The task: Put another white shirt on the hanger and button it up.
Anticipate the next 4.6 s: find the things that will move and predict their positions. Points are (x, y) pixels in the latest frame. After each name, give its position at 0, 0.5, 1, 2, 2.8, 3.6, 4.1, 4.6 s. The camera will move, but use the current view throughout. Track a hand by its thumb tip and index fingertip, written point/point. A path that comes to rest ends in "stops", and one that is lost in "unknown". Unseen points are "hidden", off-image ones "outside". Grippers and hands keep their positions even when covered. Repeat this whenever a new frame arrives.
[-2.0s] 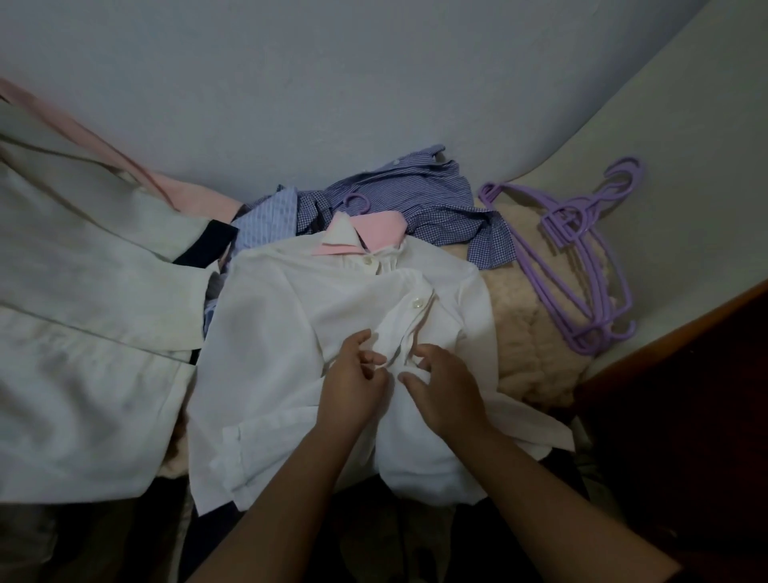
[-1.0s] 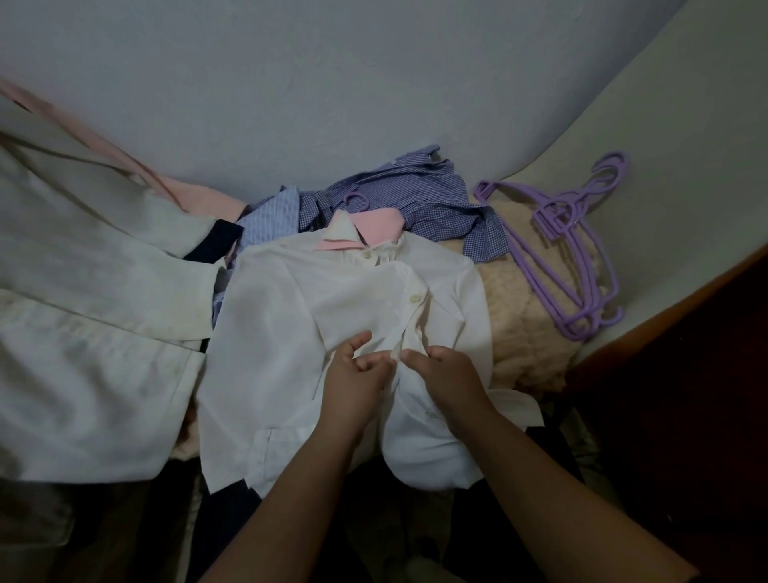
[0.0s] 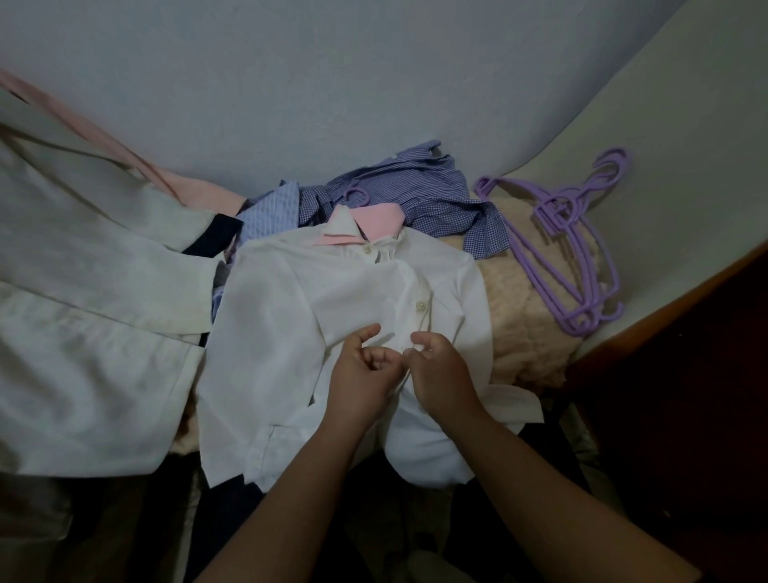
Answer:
white shirt with pink collar: (350, 331) (352, 331) (349, 324) (357, 337) (362, 311) (360, 315) (358, 311) (363, 316)
left hand: (402, 358)/(380, 325) (396, 361)/(375, 335) (398, 352)/(372, 328) (343, 302)/(326, 261) (351, 253)/(341, 223) (383, 339)/(391, 320) (396, 329)/(397, 314) (394, 341)/(403, 327)
right hand: (413, 346)/(413, 327) (408, 345)/(400, 334) (402, 354)/(411, 346) (399, 297)/(416, 261) (405, 259)/(429, 231) (417, 330)/(413, 312) (413, 327)/(413, 312) (413, 336)/(408, 332)

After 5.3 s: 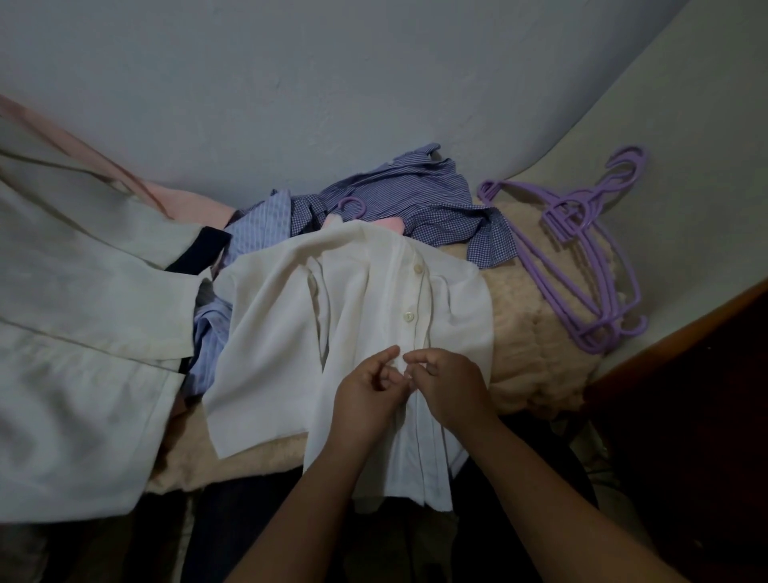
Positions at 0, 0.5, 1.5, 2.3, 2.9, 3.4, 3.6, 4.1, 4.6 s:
white shirt with pink collar: (358, 339) (356, 326) (368, 310) (370, 318) (379, 324) (364, 329) (360, 337) (371, 343) (370, 344)
purple plastic hanger: (350, 209) (350, 209) (350, 209) (362, 219) (381, 227) (374, 233) stops
left hand: (408, 377)/(400, 347) (384, 349)/(380, 332) (340, 221)/(326, 217) (342, 233)/(358, 226) (327, 221)/(340, 201) (336, 259)/(336, 233) (327, 265)/(326, 246) (384, 241)/(358, 247) (363, 271)/(373, 267)
right hand: (415, 360)/(405, 351) (412, 348)/(408, 329) (394, 216)/(390, 230) (406, 250)/(383, 240) (412, 223)/(404, 182) (425, 272)/(433, 243) (410, 270)/(415, 261) (415, 290)/(409, 283) (382, 284)/(382, 266)

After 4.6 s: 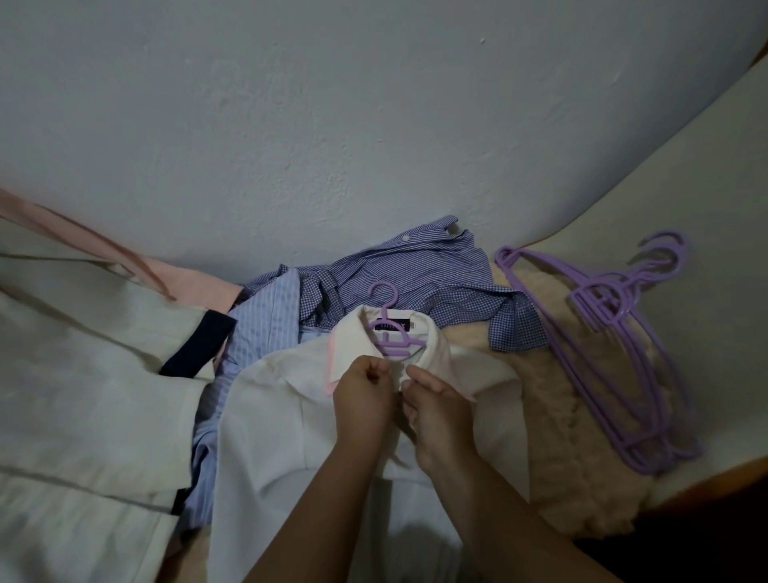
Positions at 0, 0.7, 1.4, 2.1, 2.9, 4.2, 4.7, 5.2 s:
white shirt with pink collar: (390, 463) (392, 458) (395, 457) (387, 454) (386, 448) (381, 431) (384, 435) (326, 487)
purple plastic hanger: (389, 328) (389, 328) (389, 328) (389, 328) (389, 328) (388, 316) (388, 206) hidden
left hand: (380, 372)/(391, 368) (389, 364)/(393, 353) (401, 372)/(399, 355) (400, 371)/(403, 360) (394, 371)/(397, 356) (364, 310)/(369, 304) (320, 190)/(323, 156) unknown
right hand: (401, 388)/(401, 367) (404, 362)/(398, 352) (410, 368)/(402, 359) (407, 367)/(395, 361) (409, 360)/(399, 358) (387, 311)/(408, 309) (403, 197)/(416, 197) unknown

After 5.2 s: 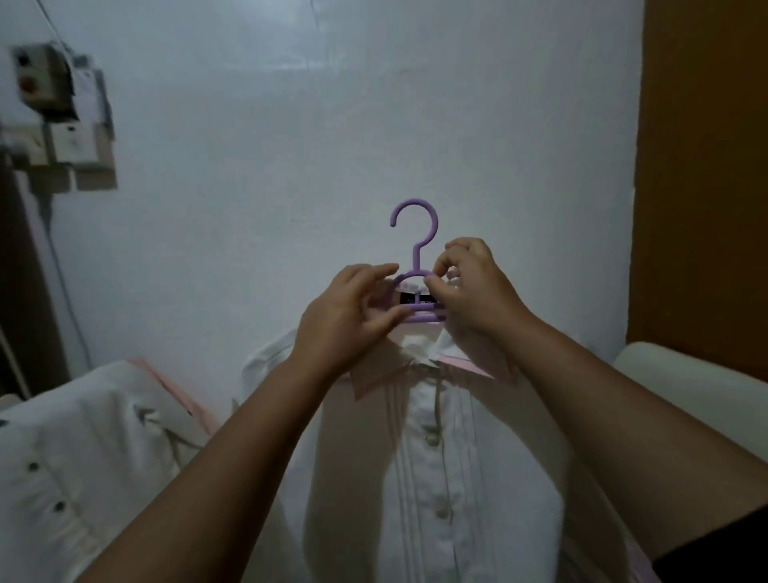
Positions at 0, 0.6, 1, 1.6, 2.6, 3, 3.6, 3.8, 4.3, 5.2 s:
white shirt with pink collar: (414, 469) (382, 446) (324, 435) (244, 455) (174, 485) (181, 485) (107, 493) (49, 494) (76, 539) (162, 539)
purple plastic hanger: (416, 292) (367, 261) (288, 241) (139, 249) (154, 257) (164, 271) (55, 301) outside hidden hidden
left hand: (408, 305)/(395, 265) (366, 296)/(361, 227) (293, 278)/(271, 204) (150, 294)/(117, 208) (83, 354)/(14, 221) (54, 405)/(21, 301) outside outside outside (303, 494)/(291, 462)
right hand: (425, 276)/(433, 277) (415, 242)/(424, 266) (437, 241)/(438, 247) (404, 255)/(406, 264) (161, 289)/(178, 211) (169, 296)/(191, 231) (63, 317)/(82, 264) (45, 340)/(83, 282) (36, 443)/(77, 398) (324, 501)/(344, 463)

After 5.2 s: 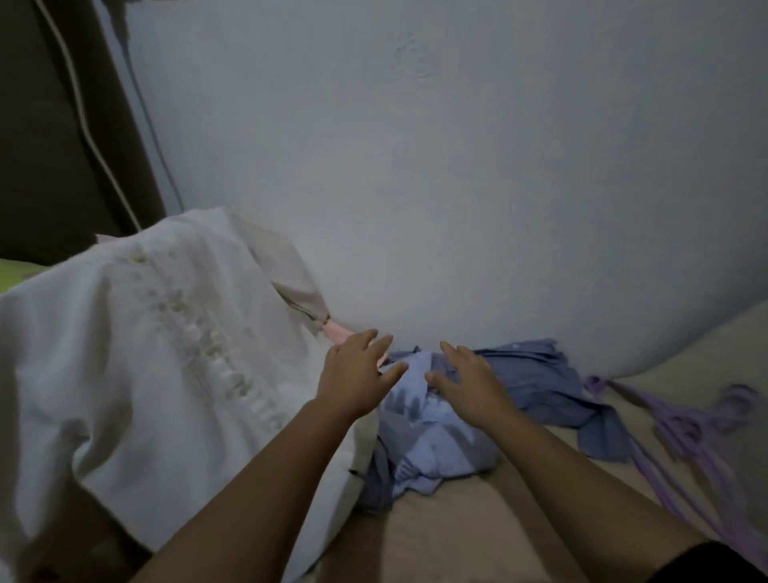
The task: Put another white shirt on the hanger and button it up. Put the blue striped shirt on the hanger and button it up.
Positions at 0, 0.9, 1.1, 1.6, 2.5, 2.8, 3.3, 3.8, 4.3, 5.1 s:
blue striped shirt: (522, 373) (502, 387) (507, 396) (510, 421) (508, 407) (504, 408) (584, 443) (546, 475) (531, 472) (611, 405)
left hand: (404, 359)/(389, 328) (501, 362)/(484, 334) (511, 368)/(482, 336) (510, 395)/(482, 374) (442, 395)/(420, 371) (474, 353)/(462, 351) (538, 360)/(529, 382) (487, 369)/(478, 387) (468, 351)/(470, 374) (596, 244)/(586, 318)
right hand: (425, 369)/(442, 337) (518, 349)/(534, 334) (522, 354)/(537, 340) (538, 397)/(538, 407) (480, 404)/(485, 397) (529, 373)/(521, 375) (665, 396)/(667, 407) (554, 421)/(552, 428) (499, 408)/(485, 386) (677, 315)/(626, 287)

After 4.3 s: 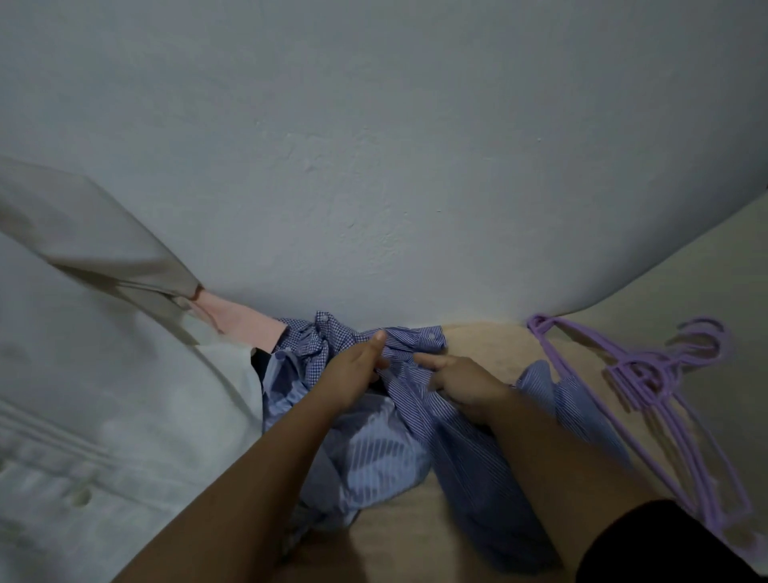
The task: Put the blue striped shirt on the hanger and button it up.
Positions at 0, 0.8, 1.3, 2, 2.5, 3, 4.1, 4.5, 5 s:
blue striped shirt: (474, 451) (702, 497) hidden hidden hidden hidden (457, 503) (425, 509) (425, 509)
left hand: (384, 327)/(393, 352) (595, 147)/(558, 294) outside/(737, 266) (403, 213)/(455, 132) unknown
right hand: (433, 389)/(414, 360) (719, 279)/(642, 237) outside unknown

